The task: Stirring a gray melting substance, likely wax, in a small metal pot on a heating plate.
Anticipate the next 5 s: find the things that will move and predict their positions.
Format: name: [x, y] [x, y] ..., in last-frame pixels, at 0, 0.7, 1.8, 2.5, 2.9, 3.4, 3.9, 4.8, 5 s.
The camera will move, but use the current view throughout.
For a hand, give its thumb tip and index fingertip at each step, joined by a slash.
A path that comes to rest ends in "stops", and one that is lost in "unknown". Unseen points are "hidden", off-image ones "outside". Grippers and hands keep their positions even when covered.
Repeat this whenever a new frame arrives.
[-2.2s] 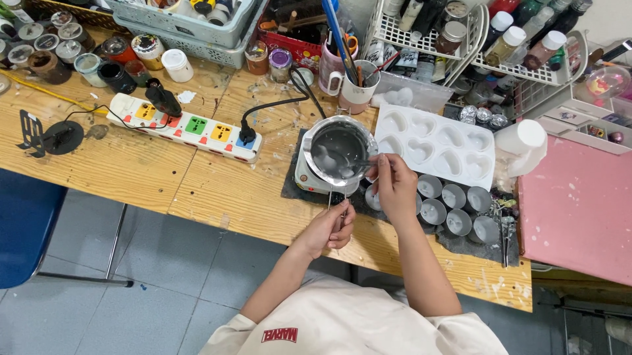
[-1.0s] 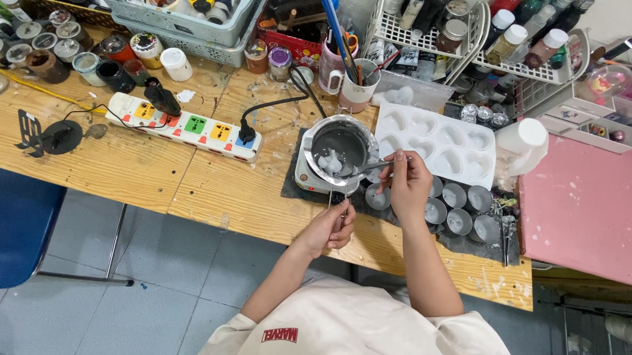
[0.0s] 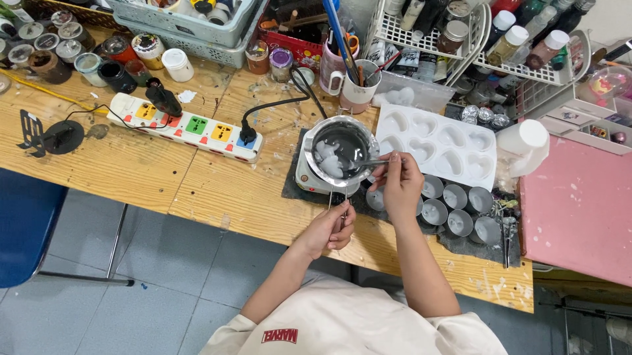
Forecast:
metal spoon: [367, 163] [365, 158] [354, 175] [354, 171] [360, 171] [420, 188] [546, 226] [402, 168] [361, 169]
right hand: [394, 155]/[383, 159] [400, 160]/[390, 160] [382, 186]/[373, 187] [395, 172]/[381, 173] [408, 170]/[392, 173] [476, 197]/[458, 196] [575, 258]/[561, 250] [446, 194]/[435, 189] [381, 174]/[375, 172]

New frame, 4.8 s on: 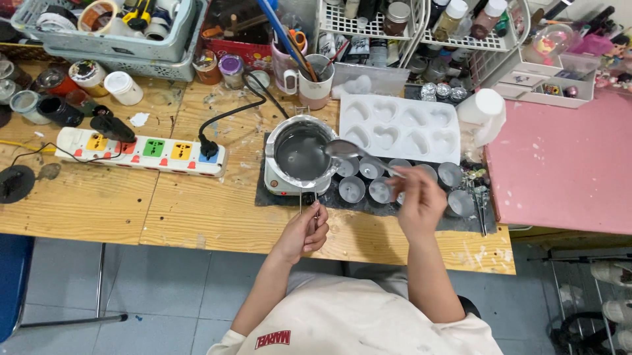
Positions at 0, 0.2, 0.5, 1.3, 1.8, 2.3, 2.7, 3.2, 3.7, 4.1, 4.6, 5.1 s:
metal spoon: [365, 157] [325, 164] [323, 159] [311, 147] [297, 154] [315, 151] [331, 148] [312, 151] [305, 148] [300, 148] [304, 165] [311, 161]
right hand: [410, 175]/[400, 172] [346, 166]/[340, 165] [340, 160]/[333, 158] [326, 137]/[321, 141] [312, 157]/[308, 152] [326, 154]/[325, 151] [346, 153]/[344, 151] [315, 146]/[316, 146] [322, 136]/[317, 140] [317, 149]/[312, 146] [320, 171]/[315, 168] [341, 160]/[331, 160]

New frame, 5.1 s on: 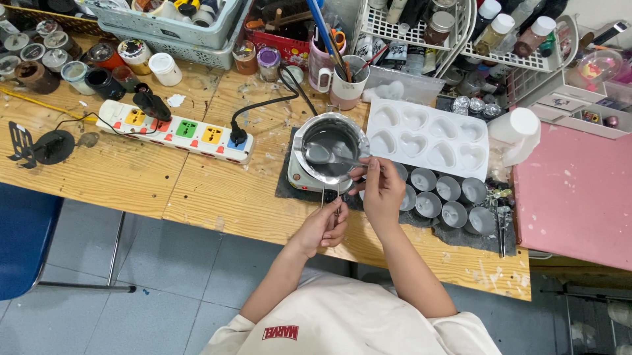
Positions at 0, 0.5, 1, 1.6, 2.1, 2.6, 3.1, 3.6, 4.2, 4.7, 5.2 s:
metal spoon: [341, 160] [344, 157] [407, 174] [539, 219] [441, 173] [352, 162] [345, 160] [352, 161] [350, 169] [358, 163] [343, 171]
right hand: [371, 162]/[361, 161] [380, 163]/[366, 161] [454, 185]/[438, 182] [560, 233]/[550, 232] [491, 194]/[477, 191] [365, 170]/[359, 163] [373, 159]/[361, 160] [381, 164]/[371, 161] [371, 164]/[363, 168] [383, 165]/[372, 164] [366, 178]/[361, 177]

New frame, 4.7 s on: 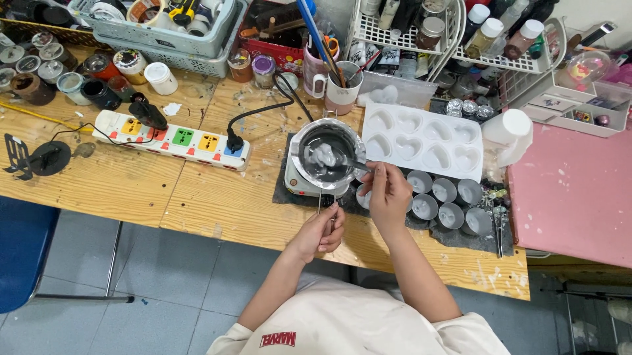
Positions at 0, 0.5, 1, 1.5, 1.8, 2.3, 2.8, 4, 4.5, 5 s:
metal spoon: [355, 165] [341, 173] [350, 165] [351, 163] [337, 175] [333, 173] [351, 163] [351, 164] [352, 160] [347, 168]
right hand: [380, 166]/[369, 166] [364, 180]/[359, 178] [361, 172]/[359, 170] [374, 167]/[366, 166] [354, 177]/[351, 175] [348, 186]/[348, 183] [364, 172]/[362, 173] [361, 173]/[361, 170] [361, 174]/[361, 171] [355, 179]/[357, 175]

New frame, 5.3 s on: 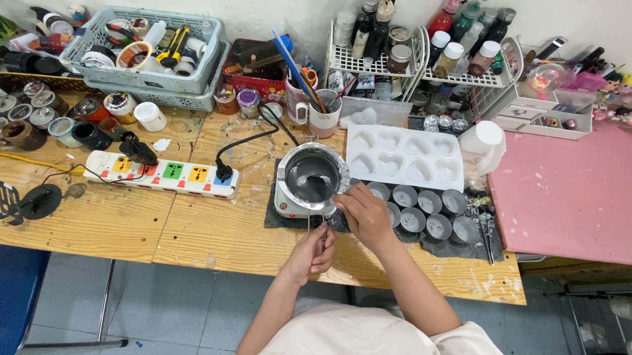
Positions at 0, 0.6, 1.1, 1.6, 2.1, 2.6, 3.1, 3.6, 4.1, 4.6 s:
metal spoon: [329, 191] [338, 184] [337, 179] [342, 182] [328, 192] [338, 182] [331, 191] [329, 185] [322, 191] [326, 190]
right hand: [336, 202]/[336, 197] [355, 188]/[351, 188] [351, 188]/[348, 187] [367, 183]/[357, 184] [342, 197]/[340, 197] [357, 180]/[350, 182] [357, 191]/[351, 193] [339, 194]/[339, 190] [331, 199]/[331, 195] [337, 198]/[338, 193]

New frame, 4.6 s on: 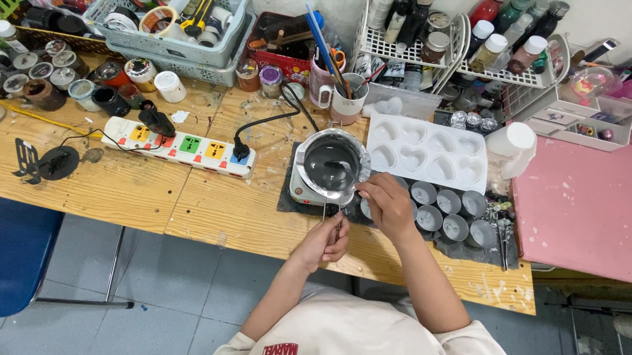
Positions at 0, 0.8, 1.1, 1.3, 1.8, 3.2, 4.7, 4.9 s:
right hand: [359, 189]/[361, 184] [360, 193]/[361, 189] [370, 192]/[368, 191] [366, 193]/[364, 191] [387, 173]/[373, 175] [365, 197]/[361, 185] [371, 184]/[368, 178] [377, 179]/[371, 179]

